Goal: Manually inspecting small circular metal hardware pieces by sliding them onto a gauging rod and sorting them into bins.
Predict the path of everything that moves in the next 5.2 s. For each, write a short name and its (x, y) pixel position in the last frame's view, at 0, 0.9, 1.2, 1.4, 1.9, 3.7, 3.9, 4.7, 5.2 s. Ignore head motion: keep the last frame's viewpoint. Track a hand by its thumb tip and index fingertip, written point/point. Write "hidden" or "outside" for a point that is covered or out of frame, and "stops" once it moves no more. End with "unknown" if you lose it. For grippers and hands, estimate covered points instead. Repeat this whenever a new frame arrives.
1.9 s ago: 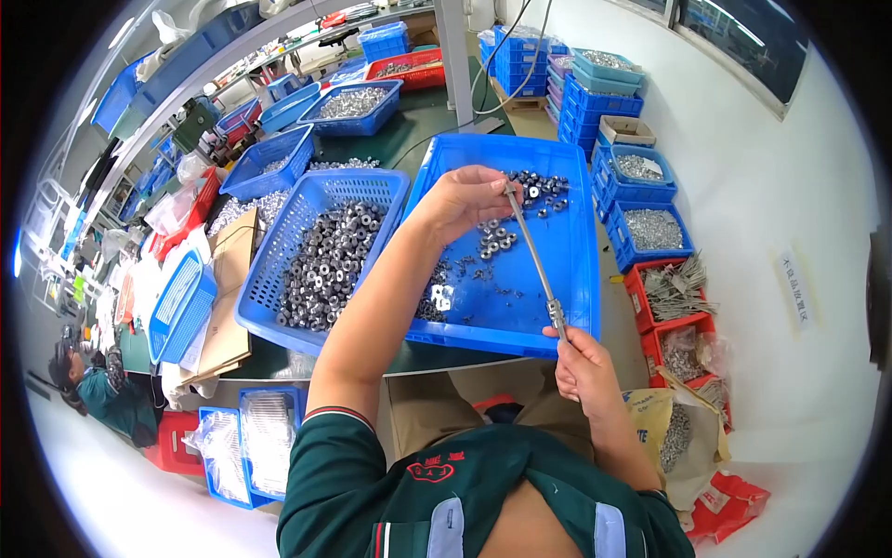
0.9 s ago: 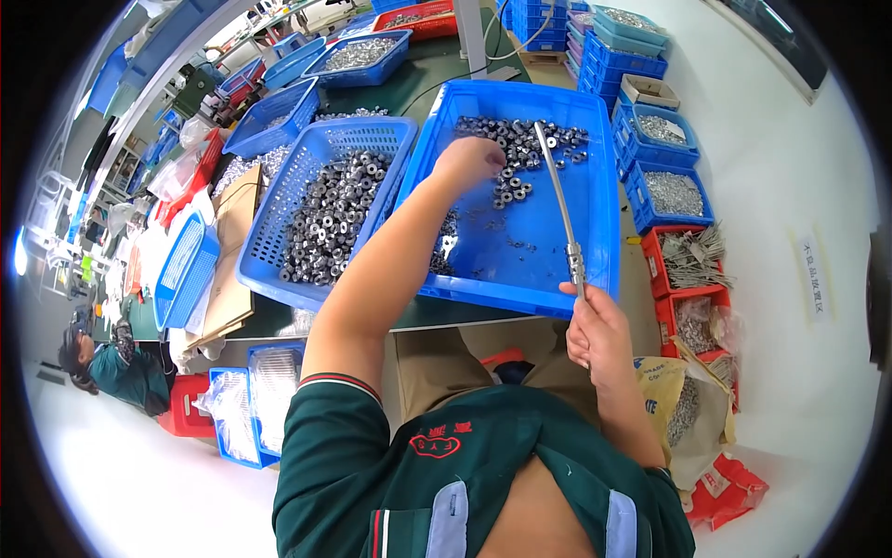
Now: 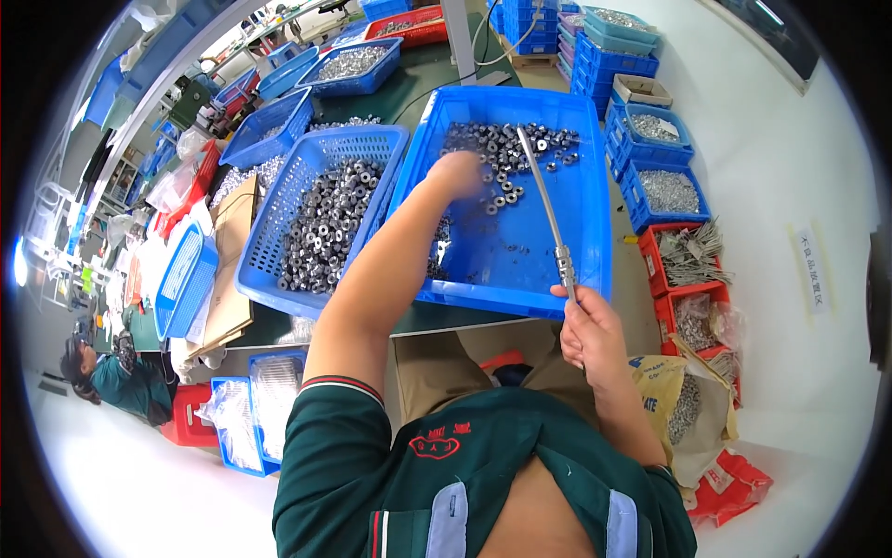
small round metal ring: hidden (514, 144) (552, 213) (559, 243) (562, 245) hidden hidden hidden hidden
left hand: (476, 189)/(476, 179) (517, 149)/(525, 153) (553, 210)/(563, 210) (557, 234)/(568, 236) (489, 180)/(492, 172) (548, 189)/(557, 193) (497, 174)/(494, 170) (485, 170)/(489, 159) (500, 125)/(518, 132)

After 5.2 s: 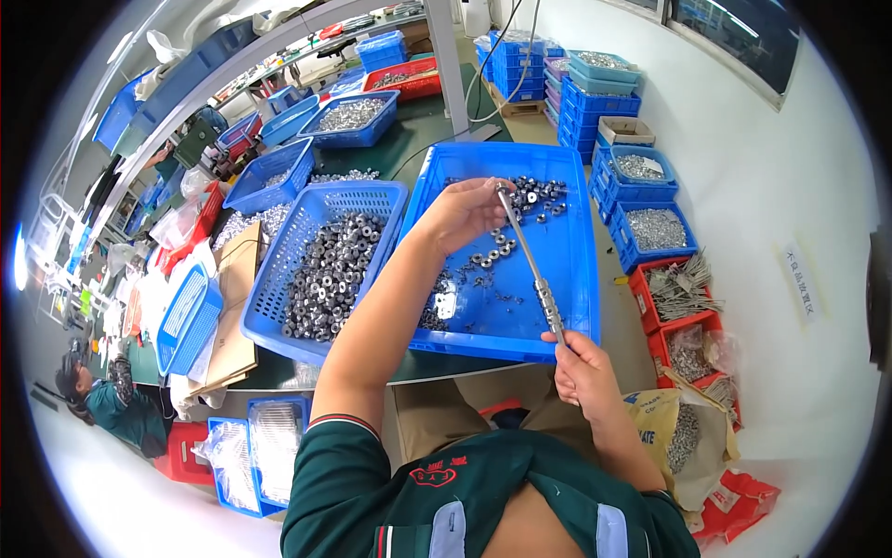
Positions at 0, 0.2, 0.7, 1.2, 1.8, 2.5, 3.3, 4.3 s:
small round metal ring: (499, 187) (505, 198) (546, 271) (546, 272) (545, 270) hidden hidden hidden
small round metal ring: hidden hidden hidden hidden hidden (497, 191) (501, 195) (543, 263)
left hand: (492, 180)/(508, 186) (500, 191)/(511, 198) (530, 248)/(539, 251) (474, 258)/(481, 252) (468, 250)/(468, 241) (487, 185)/(501, 188) (499, 190)/(510, 194) (491, 258)/(486, 249)

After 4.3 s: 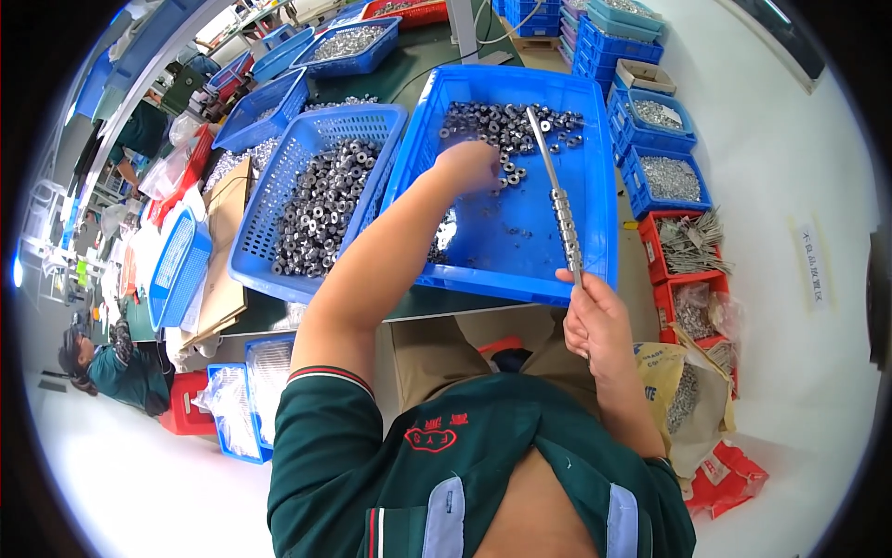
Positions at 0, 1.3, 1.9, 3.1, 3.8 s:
small round metal ring: hidden (511, 116) (552, 185) hidden hidden
small round metal ring: hidden hidden hidden (521, 116) (553, 174)
left hand: (499, 186)/(493, 176) (502, 109)/(514, 109) (516, 133)/(520, 141) (508, 106)/(520, 106) (521, 134)/(528, 138)

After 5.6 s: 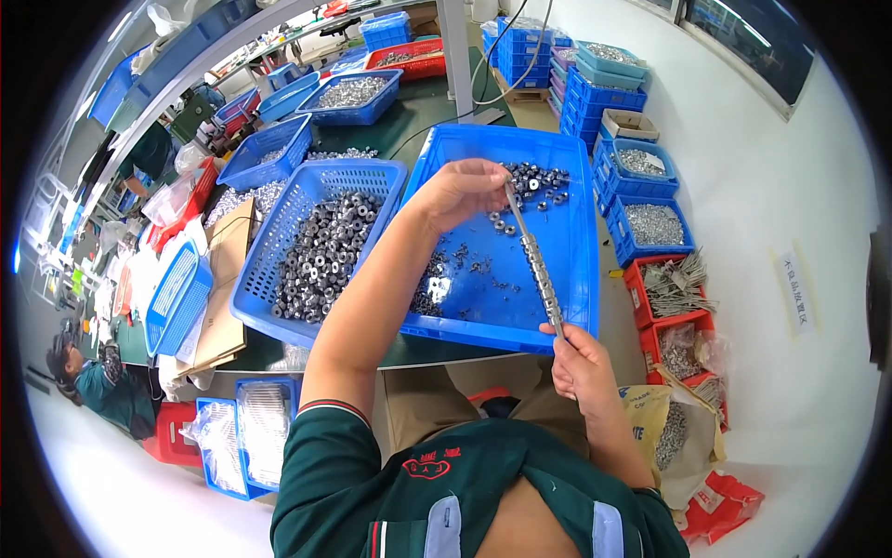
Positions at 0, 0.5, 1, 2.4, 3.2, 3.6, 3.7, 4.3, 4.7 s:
long metal gauging rod: (539, 271) (551, 268) (553, 265) (560, 268) (554, 269) (549, 267) (550, 266) (545, 272) (544, 272)
small round metal ring: (506, 179) (538, 225) hidden hidden hidden hidden hidden hidden hidden
small round metal ring: hidden hidden hidden (523, 173) (540, 216) hidden hidden hidden hidden
small round metal ring: hidden hidden hidden hidden hidden hidden hidden (502, 172) (518, 181)
left hand: (502, 177)/(509, 178) (506, 181)/(516, 186) (500, 230)/(504, 225) (517, 165)/(520, 166) (514, 172)/(525, 190) (499, 231)/(503, 220) (497, 235)/(497, 225) (492, 162)/(509, 162) (509, 178)/(520, 175)

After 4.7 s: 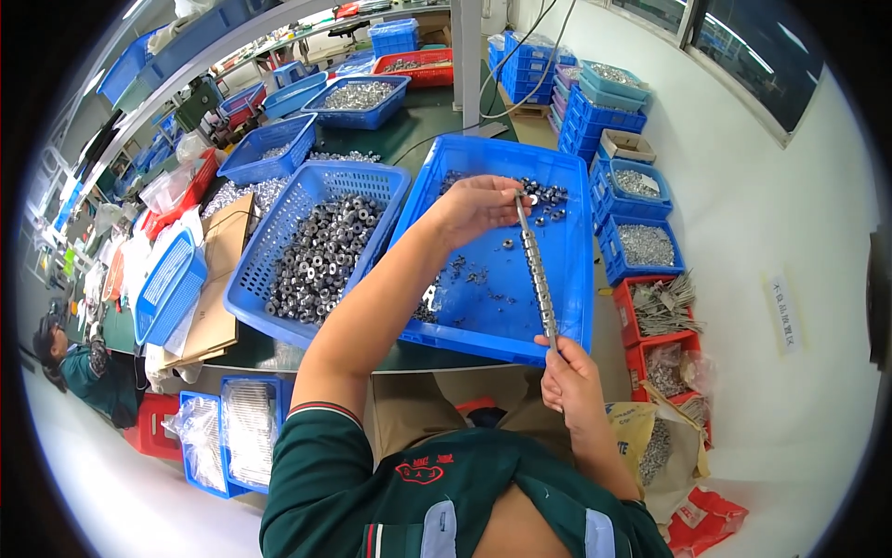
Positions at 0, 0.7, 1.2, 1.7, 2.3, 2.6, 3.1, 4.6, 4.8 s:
small round metal ring: (507, 244) (514, 244) (507, 201) (517, 190) (530, 214) hidden hidden hidden hidden
left hand: (512, 192)/(523, 190) (512, 247)/(516, 239) (504, 188)/(509, 189) (506, 186)/(516, 181) (505, 179)/(514, 195) (488, 214)/(496, 212) (473, 234)/(477, 231) (502, 186)/(508, 187) (510, 198)/(517, 199)

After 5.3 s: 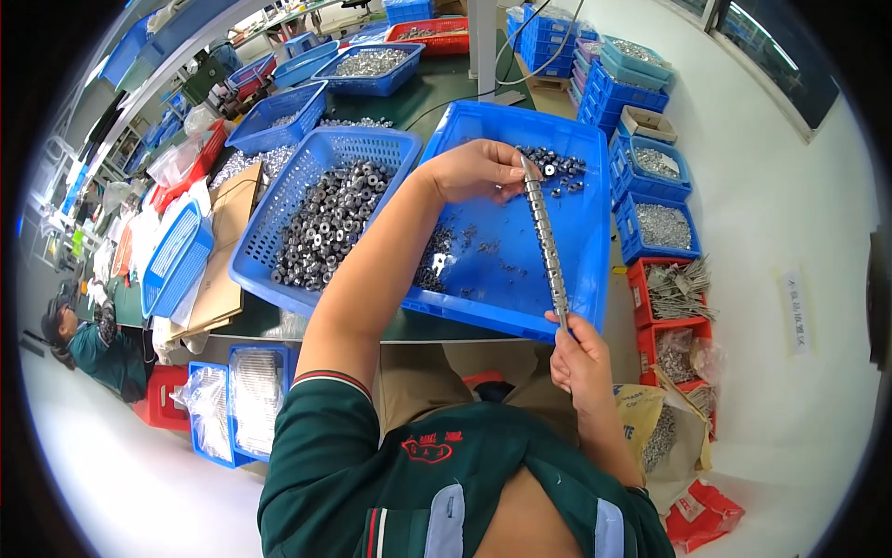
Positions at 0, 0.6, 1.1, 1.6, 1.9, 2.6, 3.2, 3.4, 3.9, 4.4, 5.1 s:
long metal gauging rod: (551, 258) (555, 259) (550, 259) (550, 257) (549, 258) (517, 232) (370, 228) (365, 249) (527, 199) (587, 261) (565, 257)
left hand: (527, 172)/(539, 176) (494, 191)/(501, 184) (500, 185)/(501, 180) (518, 146)/(531, 150) (521, 155)/(529, 155) (441, 94)/(452, 91) (345, 214)/(358, 197) (344, 213)/(358, 197) (321, 213)/(334, 195) (508, 186)/(519, 181) (513, 218)/(518, 216)
right hand: (561, 331)/(548, 317) (563, 331)/(549, 319) (560, 331)/(547, 317) (559, 334)/(547, 319) (559, 333)/(546, 319) (541, 308)/(521, 300) (337, 213)/(342, 215) (331, 231)/(335, 236) (545, 304)/(534, 304) (578, 336)/(570, 318) (564, 349)/(557, 328)

